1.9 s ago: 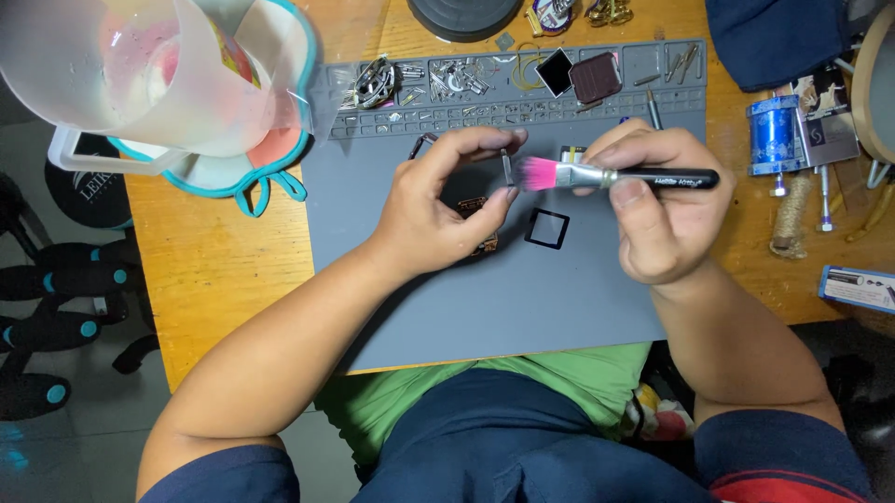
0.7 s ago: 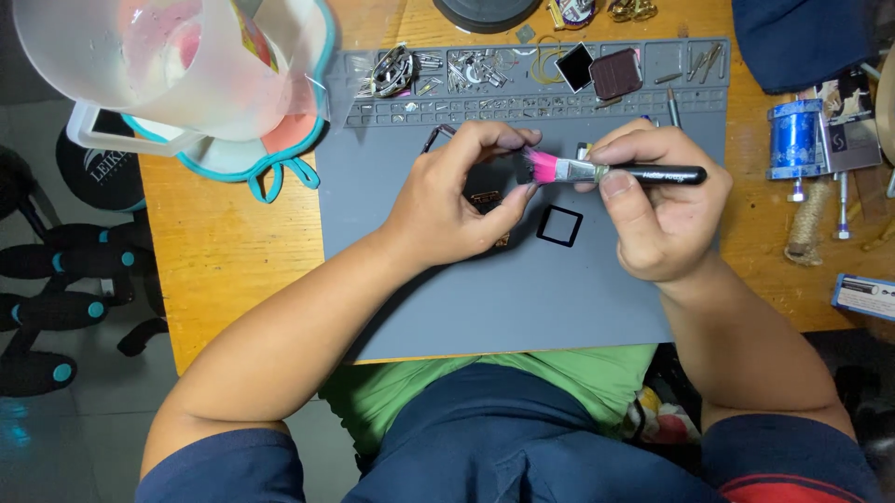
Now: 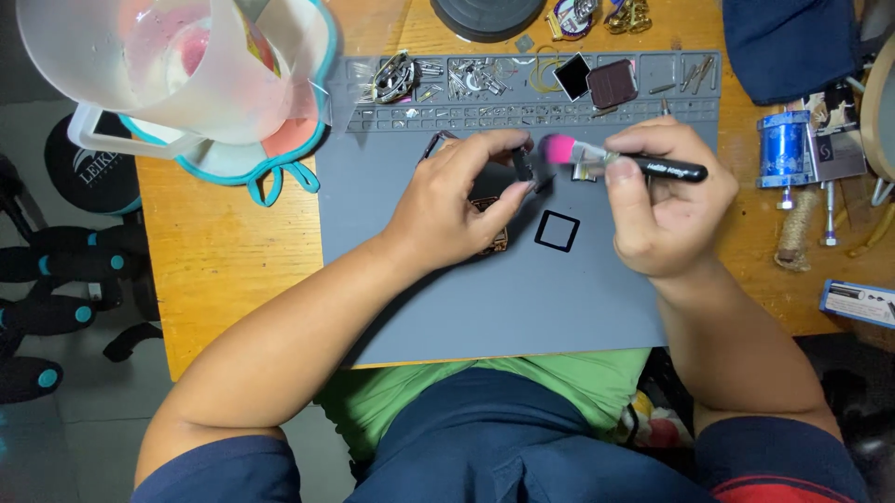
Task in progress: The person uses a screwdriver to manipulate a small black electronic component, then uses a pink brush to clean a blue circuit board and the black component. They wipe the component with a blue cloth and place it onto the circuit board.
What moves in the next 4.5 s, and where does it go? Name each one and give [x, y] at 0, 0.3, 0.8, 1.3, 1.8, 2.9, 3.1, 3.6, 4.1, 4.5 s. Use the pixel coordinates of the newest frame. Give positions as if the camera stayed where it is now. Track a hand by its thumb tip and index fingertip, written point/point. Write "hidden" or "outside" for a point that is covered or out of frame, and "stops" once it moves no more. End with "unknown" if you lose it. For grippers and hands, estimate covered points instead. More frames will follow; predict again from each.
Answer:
pink-bristled brush with black handle: [622, 161] [619, 172] [605, 179] [646, 158] [607, 178] [638, 176] [626, 178] [636, 159] [609, 165] [628, 156]
right hand: [620, 159]/[617, 142] [612, 173]/[609, 157] [600, 187]/[597, 163] [651, 153]/[645, 145] [600, 174]/[603, 169] [630, 169]/[627, 163] [620, 167]/[619, 166] [636, 154]/[628, 149] [609, 164]/[602, 155] [635, 153]/[627, 143]

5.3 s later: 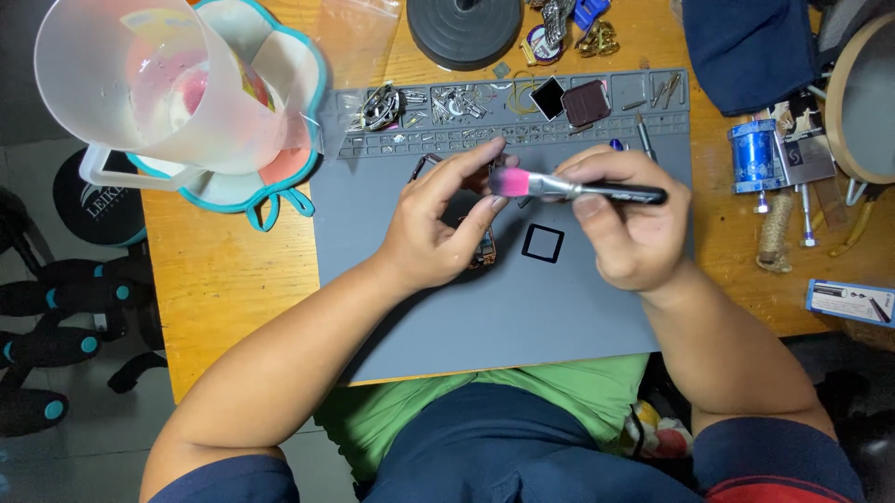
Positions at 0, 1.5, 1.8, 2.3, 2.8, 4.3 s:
pink-bristled brush with black handle: [580, 190] [571, 198] [561, 210] [585, 192] [564, 199] [582, 165]
dark blue cloth: [748, 53] [748, 53] [748, 53] [748, 53] [748, 53] [723, 84]
left hand: [500, 197]/[499, 144] [497, 194]/[495, 153] [494, 193]/[496, 159] [497, 193]/[496, 159] [502, 195]/[503, 165] [495, 191]/[488, 153]
right hand: [572, 188]/[566, 179] [562, 193]/[562, 187] [554, 208]/[552, 198] [577, 185]/[575, 179] [558, 195]/[560, 190] [697, 72]/[749, 43]

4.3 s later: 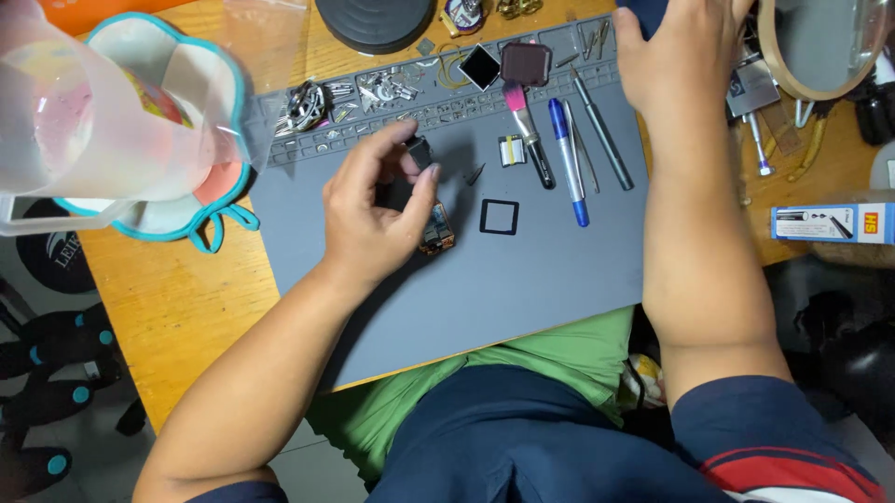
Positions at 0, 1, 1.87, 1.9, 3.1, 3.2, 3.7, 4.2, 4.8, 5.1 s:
dark blue cloth: [649, 17] [415, 175] [469, 159] [467, 157] [408, 179] [406, 189] [399, 181] [412, 190] [413, 201] [408, 199]
left hand: [430, 168]/[412, 129] [446, 226]/[445, 222] [408, 199]/[441, 174] [409, 204]/[440, 176] [442, 208]/[435, 209] [436, 203]/[430, 212] [431, 208]/[425, 212] [437, 213]/[433, 213] stops
right hand: [624, 9]/outside [463, 222]/[459, 169] [497, 141]/[478, 151] [498, 140]/[477, 153] [470, 188]/[467, 186] [467, 196]/[468, 193] [457, 191]/[473, 192] [461, 191]/[475, 202] [470, 194]/[473, 207] [461, 202]/[481, 209]

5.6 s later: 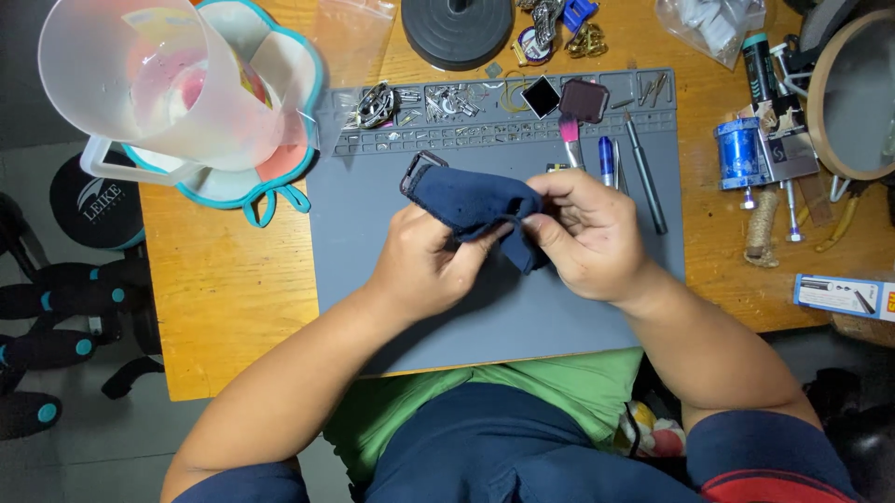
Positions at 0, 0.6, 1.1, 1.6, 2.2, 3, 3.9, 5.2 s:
dark blue cloth: [484, 207] [492, 203] [490, 195] [491, 200] [491, 188] [496, 197] [488, 197] [479, 208]
right hand: [529, 215]/[525, 203] [524, 222]/[538, 222] [517, 227]/[527, 211] [531, 202]/[526, 191] [518, 211]/[511, 196] [522, 213]/[530, 223] [523, 206]/[533, 217] [513, 218]/[509, 218]

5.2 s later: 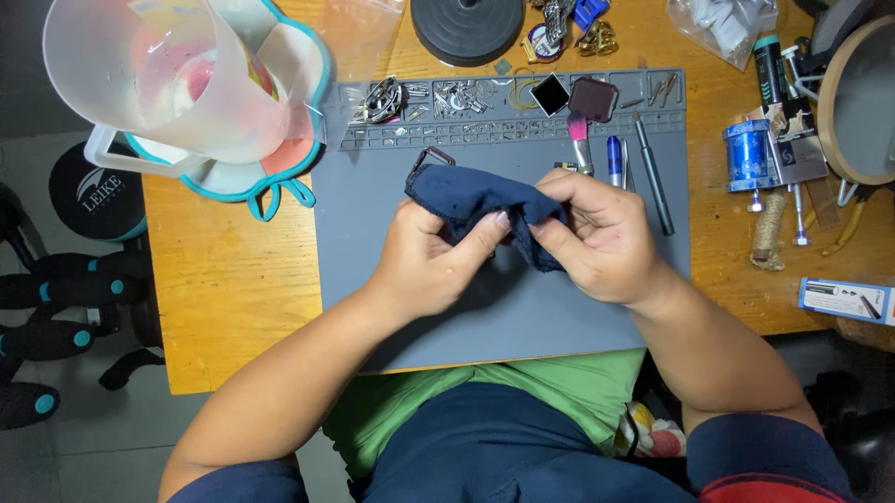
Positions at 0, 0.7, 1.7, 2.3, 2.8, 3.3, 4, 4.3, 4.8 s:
small black electronic component: hidden hidden hidden hidden hidden [499, 265] [594, 195] [597, 303] [585, 357]
dark blue cloth: [489, 205] [490, 210] [487, 213] [522, 262] [498, 253] [481, 251] [501, 226] [544, 280] [559, 266]
left hand: [505, 206]/[513, 206] [513, 224]/[515, 216] [502, 212]/[515, 215] [521, 263]/[548, 253] [475, 238]/[520, 239] [442, 221]/[437, 153] [492, 206]/[389, 91] [536, 262]/[485, 120] [564, 285]/[556, 137]
right hand: [523, 216]/[519, 216] [531, 212]/[526, 217] [529, 222]/[542, 205] [543, 253]/[559, 228] [557, 223]/[556, 215] [520, 234]/[520, 220] [599, 207]/[609, 192] [600, 307]/[599, 283] [586, 359]/[582, 338]

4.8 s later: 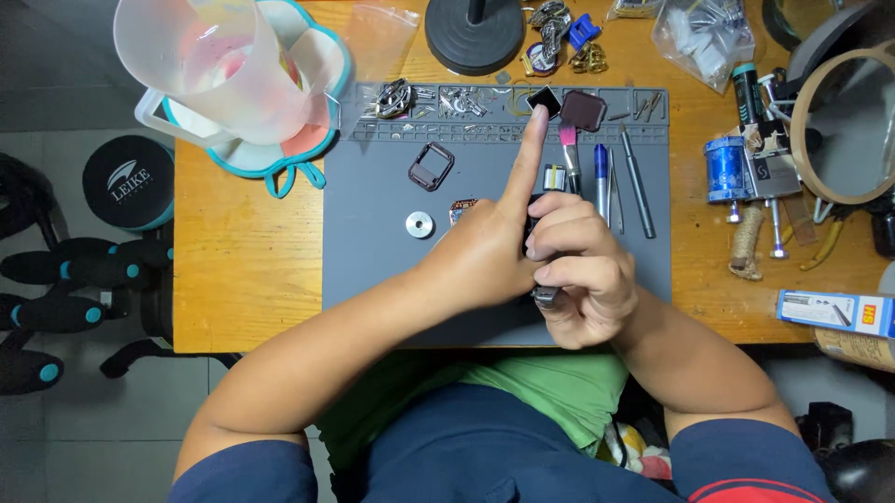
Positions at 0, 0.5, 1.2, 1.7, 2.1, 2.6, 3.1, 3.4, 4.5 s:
small black electronic component: [547, 295] [543, 300] [541, 322] [537, 316] [531, 316] [589, 280] [546, 175] [492, 194] [470, 191]
dark blue cloth: [533, 224] [543, 221] [559, 218] [571, 216] [569, 217] [548, 247] [332, 242] [302, 226] [302, 226]
left hand: [541, 251]/[536, 114] [547, 252]/[552, 125] [549, 255]/[552, 118] [549, 255]/[561, 121] [551, 253]/[558, 128] [537, 251]/[535, 124] [301, 221]/[302, 191] [391, 226]/[383, 189] [466, 216]/[472, 178]
right hand: [548, 296]/[546, 279] [543, 300]/[540, 283] [555, 322]/[545, 304] [548, 320]/[543, 299] [542, 317]/[534, 296] [581, 286]/[588, 262] [551, 187]/[566, 183] [506, 203]/[515, 198] [478, 215]/[474, 201]

